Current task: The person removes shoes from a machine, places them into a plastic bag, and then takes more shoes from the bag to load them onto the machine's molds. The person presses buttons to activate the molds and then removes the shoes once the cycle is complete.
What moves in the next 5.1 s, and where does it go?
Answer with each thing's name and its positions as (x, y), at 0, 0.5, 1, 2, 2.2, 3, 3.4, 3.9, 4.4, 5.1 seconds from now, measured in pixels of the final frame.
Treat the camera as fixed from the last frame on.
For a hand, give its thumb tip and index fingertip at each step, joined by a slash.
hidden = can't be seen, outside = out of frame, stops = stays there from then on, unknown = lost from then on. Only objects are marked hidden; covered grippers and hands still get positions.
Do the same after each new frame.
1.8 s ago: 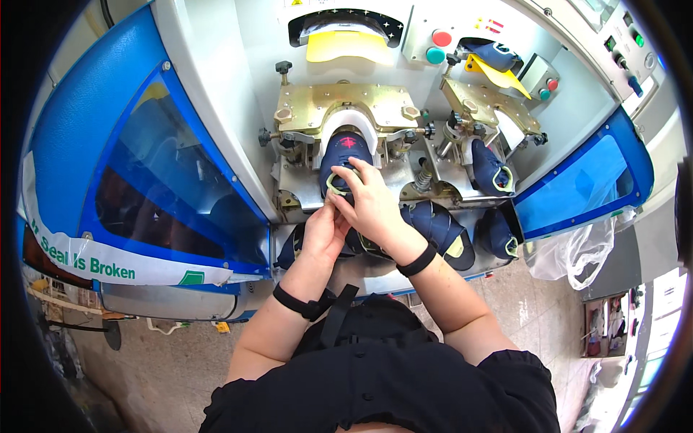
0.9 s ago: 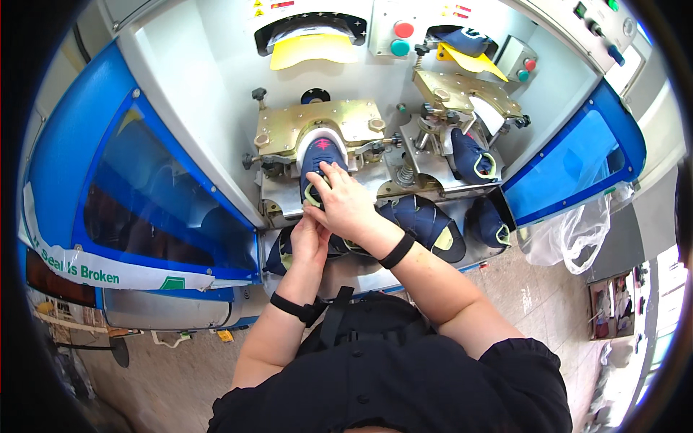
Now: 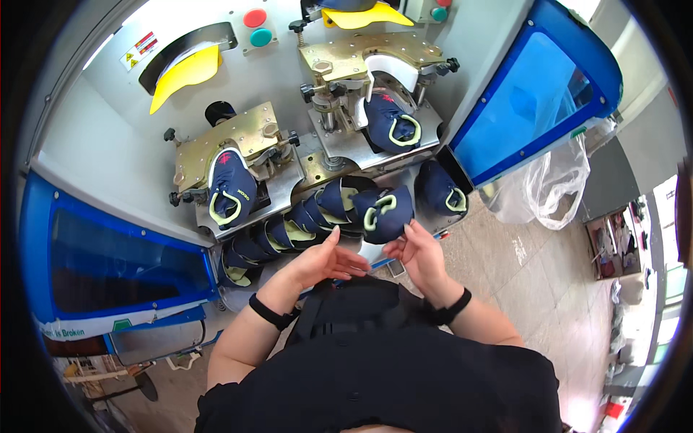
navy shoe upper with lime collar: (386, 213) (262, 167) (182, 69) (188, 53) stops
navy shoe upper with lime collar: (391, 123) (391, 123) (391, 122) (391, 120) (397, 125) (452, 189) (450, 181) stops
navy shoe upper with lime collar: (349, 3) (349, 3) (349, 3) (349, 3) (349, 3) (349, 3) (349, 3) (348, 10) (398, 124) (389, 119)
left hand: (335, 226)/(360, 257) (237, 197)/(256, 174) (176, 262)/(200, 240) (285, 225)/(304, 230) (314, 223)/(330, 231) (382, 209)/(391, 215) (397, 210)/(404, 216) (369, 219)/(378, 223) (394, 150)/(405, 153) (384, 138)/(393, 146)
right hand: (405, 219)/(393, 217) (318, 223)/(301, 214) (186, 66)/(185, 58) (395, 135)/(401, 127) (403, 158)/(412, 144) (473, 195)/(483, 191) (455, 128)/(466, 110) (353, 6)/(365, 5) (414, 156)/(421, 149) (409, 141)/(416, 129)

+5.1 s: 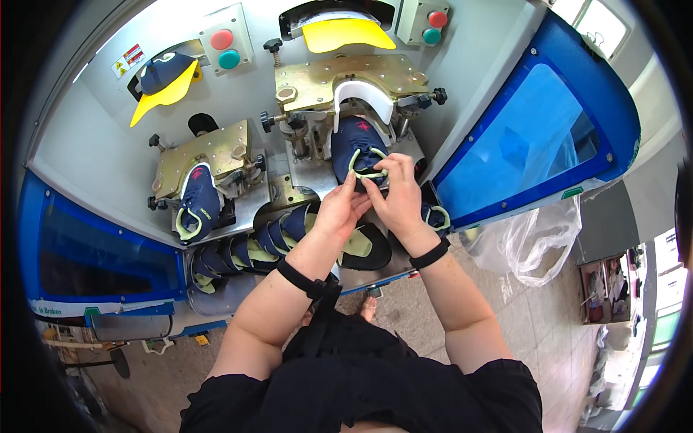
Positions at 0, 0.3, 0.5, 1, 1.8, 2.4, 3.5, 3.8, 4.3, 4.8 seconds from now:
navy shoe upper with lime collar: (364, 247) (364, 247) (364, 247) (364, 247) (319, 228) (342, 32) (367, 17) stops
translucent plastic bag: (531, 244) (531, 244) (531, 244) (531, 244) (531, 244) (531, 244) (531, 244) (551, 220) (521, 222) (514, 199)
nested stack of navy shoe uppers: hidden hidden hidden hidden hidden hidden hidden hidden (498, 217) (465, 219)
left hand: (350, 171)/(361, 179) (353, 171)/(362, 185) (352, 170)/(362, 187) (354, 176)/(363, 195) (290, 224)/(326, 228) (266, 143)/(297, 113) (308, 214)/(330, 218) (423, 283)/(435, 279) (469, 244)/(466, 240) (470, 270)/(468, 265)
right hand: (370, 179)/(380, 166) (351, 163)/(354, 147) (351, 159)/(352, 152) (356, 164)/(354, 158) (348, 258)/(336, 250) (373, 89)/(378, 75) (492, 184)/(491, 179) (512, 246)/(511, 238) (499, 249)/(494, 235) (475, 194)/(486, 179)

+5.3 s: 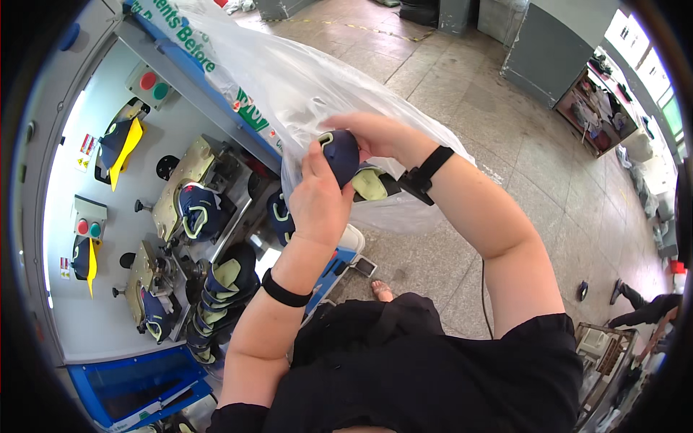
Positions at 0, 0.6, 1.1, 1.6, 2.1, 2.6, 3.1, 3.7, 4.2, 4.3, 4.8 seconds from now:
translucent plastic bag: (336, 114) (322, 130) (321, 133) (304, 121) (285, 106) (298, 94) (336, 86) (446, 121) stops
nested stack of navy shoe uppers: (355, 168) (353, 207) (353, 203) (344, 196) (341, 195) (346, 170) (381, 171) (378, 146) (369, 170) (372, 170) (351, 165)
left hand: (349, 185)/(313, 142) (367, 253)/(373, 200) (351, 234)/(360, 193) (349, 232)/(353, 196) (349, 230)/(352, 199) (341, 220)/(340, 195) (374, 222)/(382, 184) (360, 212)/(366, 185) (350, 206)/(359, 187) (357, 196)/(360, 171) (342, 186)/(289, 181)
right hand: (329, 131)/(331, 138) (348, 187)/(331, 163) (341, 190)/(336, 177) (333, 165)/(309, 149) (319, 172)/(303, 156) (330, 142)/(319, 128) (384, 144)/(371, 112) (400, 124)/(391, 95) (373, 147)/(368, 127) (370, 158)/(366, 137) (375, 186)/(371, 172)

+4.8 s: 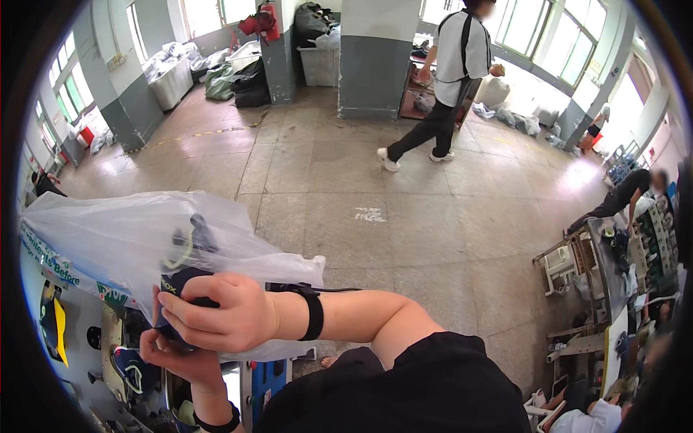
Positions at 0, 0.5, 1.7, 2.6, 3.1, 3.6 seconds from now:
navy shoe upper with lime collar: outside outside outside outside outside (184, 336)
nested stack of navy shoe uppers: (186, 303) (144, 317) (237, 428) (200, 395) stops
left hand: (198, 316)/(159, 329) (155, 339)/(145, 332) outside/(216, 428) outside outside outside
right hand: (194, 316)/(181, 312) (230, 322)/(212, 312) (244, 416)/(225, 403) (192, 392)/(189, 385) outside (193, 345)/(188, 333)

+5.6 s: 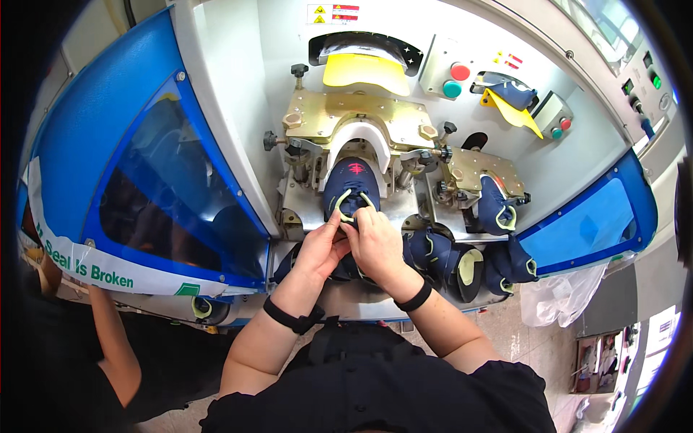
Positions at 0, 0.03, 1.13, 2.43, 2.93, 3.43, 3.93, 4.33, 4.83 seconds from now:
navy shoe upper with lime collar: (496, 206) (496, 206) (496, 206) (496, 206) (496, 206) (496, 206) (496, 206) (496, 209) (537, 262)
navy shoe upper with lime collar: hidden hidden hidden (385, 195) (382, 78) (370, 53) stops
left hand: (334, 211)/(346, 216) (335, 211)/(347, 216) (332, 212)/(344, 220) (362, 215)/(387, 198) (316, 211)/(341, 199) (301, 249)/(321, 245) (382, 258)/(397, 262) (435, 273)/(443, 281) (454, 284)/(459, 292)
right hand: (347, 227)/(358, 222) (347, 227)/(359, 222) (365, 243)/(374, 227) (422, 270)/(436, 244) (390, 95)/(402, 76) (421, 124)/(423, 108) (546, 175)/(540, 173) (499, 226)/(506, 219) (541, 272)/(549, 271)

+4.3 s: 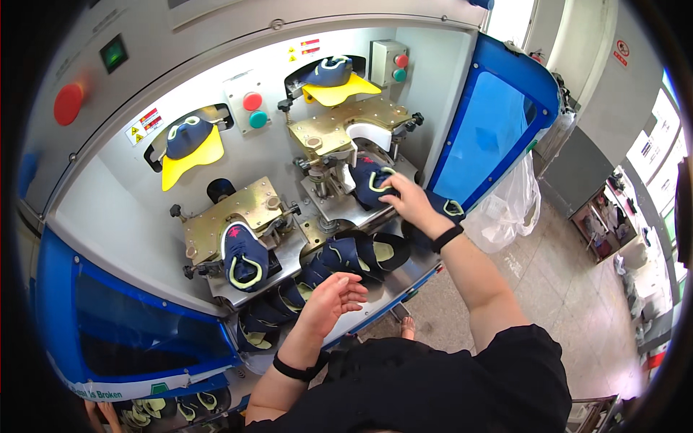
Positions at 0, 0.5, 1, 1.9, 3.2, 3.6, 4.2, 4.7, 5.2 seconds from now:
navy shoe upper with lime collar: (374, 183) (450, 201) stops
navy shoe upper with lime collar: (329, 71) (329, 71) (329, 71) (370, 177) (368, 174) (369, 178) (373, 180) (373, 180) hidden
navy shoe upper with lime collar: hidden hidden hidden (397, 244) (397, 244) (397, 244) (373, 255) (388, 241) (366, 181)
left hand: (342, 277)/(356, 279) (373, 274)/(384, 276) (395, 264)/(404, 265) (372, 194)/(376, 195) (368, 195)/(376, 209) (368, 197)/(373, 214) (327, 260)/(338, 262) (359, 255)/(392, 264) (350, 202)/(347, 184)
right hand: (387, 196)/(391, 185) (463, 206)/(472, 200) (377, 88)/(381, 79) (395, 191)/(395, 175) (368, 189)/(363, 176) (368, 190)/(363, 178) (369, 243)/(376, 242) (409, 239)/(405, 241) (406, 228)/(408, 207)

